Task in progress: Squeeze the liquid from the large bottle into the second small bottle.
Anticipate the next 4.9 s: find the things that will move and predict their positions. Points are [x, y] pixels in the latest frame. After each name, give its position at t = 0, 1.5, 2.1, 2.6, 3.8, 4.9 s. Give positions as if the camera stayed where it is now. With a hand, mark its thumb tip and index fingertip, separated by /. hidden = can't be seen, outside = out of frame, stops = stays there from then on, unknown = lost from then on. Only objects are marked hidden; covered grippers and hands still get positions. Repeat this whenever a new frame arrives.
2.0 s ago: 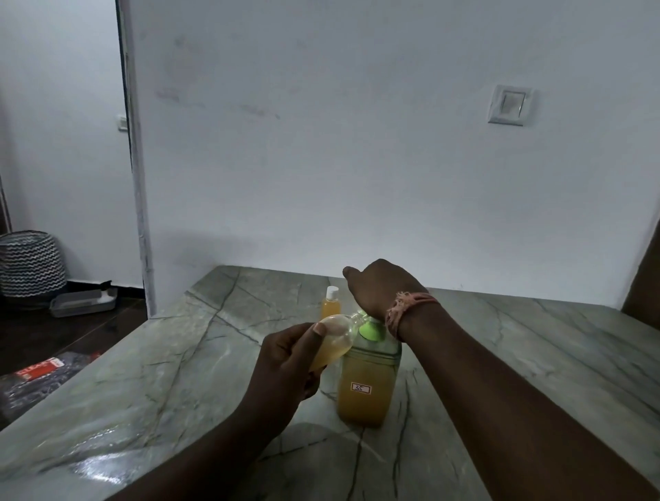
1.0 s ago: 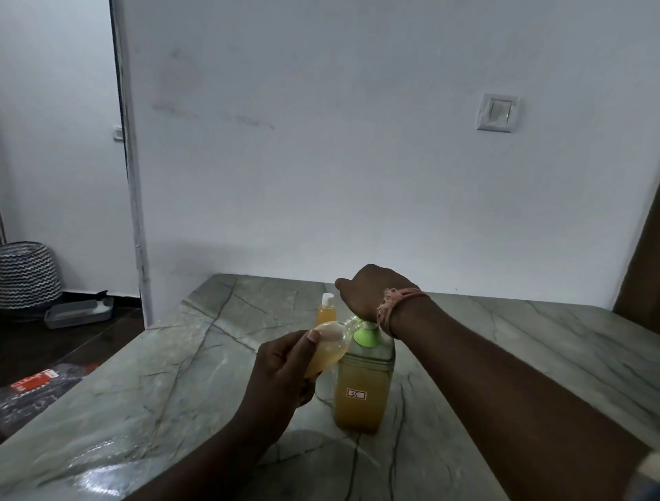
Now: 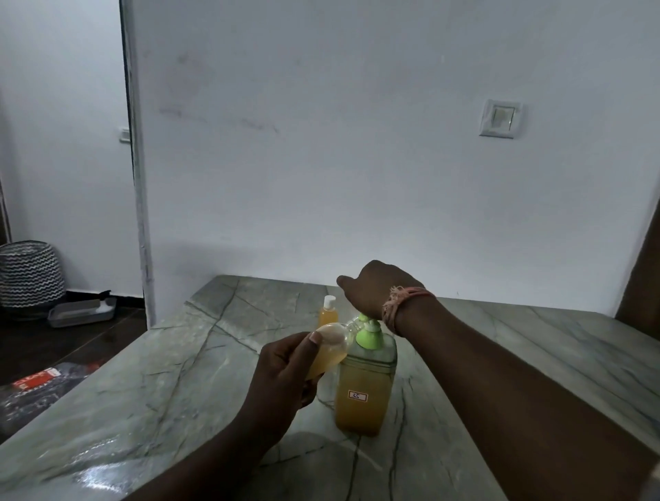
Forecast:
right hand: [344, 275]/[361, 299] [344, 276]/[360, 303] [343, 280]/[359, 306] [342, 279]/[360, 303] [343, 280]/[361, 304] [347, 278]/[357, 317]

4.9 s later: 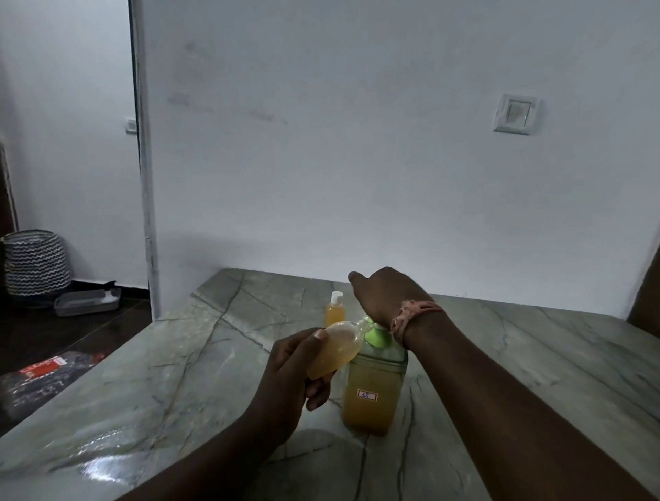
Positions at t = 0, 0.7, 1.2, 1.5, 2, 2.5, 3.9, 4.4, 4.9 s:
right hand: [357, 275]/[366, 315] [353, 276]/[368, 302] [352, 275]/[370, 299] [357, 281]/[368, 312] [352, 278]/[368, 302] stops

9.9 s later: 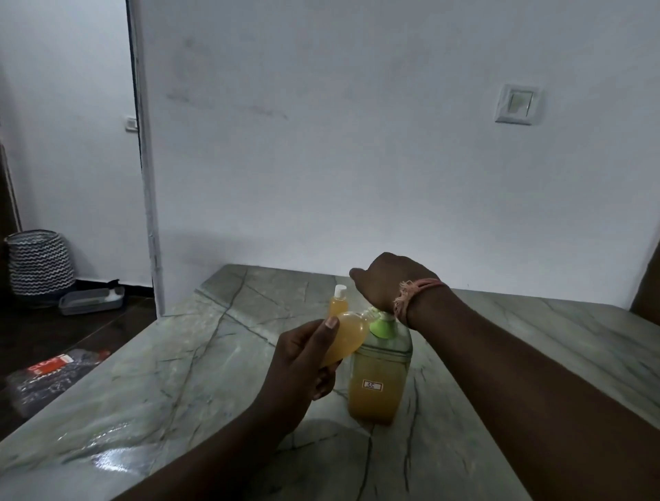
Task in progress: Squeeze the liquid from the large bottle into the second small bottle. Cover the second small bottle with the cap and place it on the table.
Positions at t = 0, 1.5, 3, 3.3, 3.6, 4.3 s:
small clear oval bottle: [342, 339] [341, 340] [254, 298] [268, 298] [270, 296] [283, 303]
small green bottle cap: hidden hidden hidden [285, 256] [278, 256] [289, 273]
left hand: [335, 319]/[348, 341] [333, 318]/[348, 340] [246, 298]/[256, 291] [260, 292]/[271, 289] [262, 295]/[272, 290] [270, 298]/[284, 293]
right hand: [360, 268]/[376, 290] [362, 269]/[376, 294] [284, 317]/[286, 313] [278, 255]/[270, 245] [277, 251]/[272, 243] [276, 246]/[309, 278]

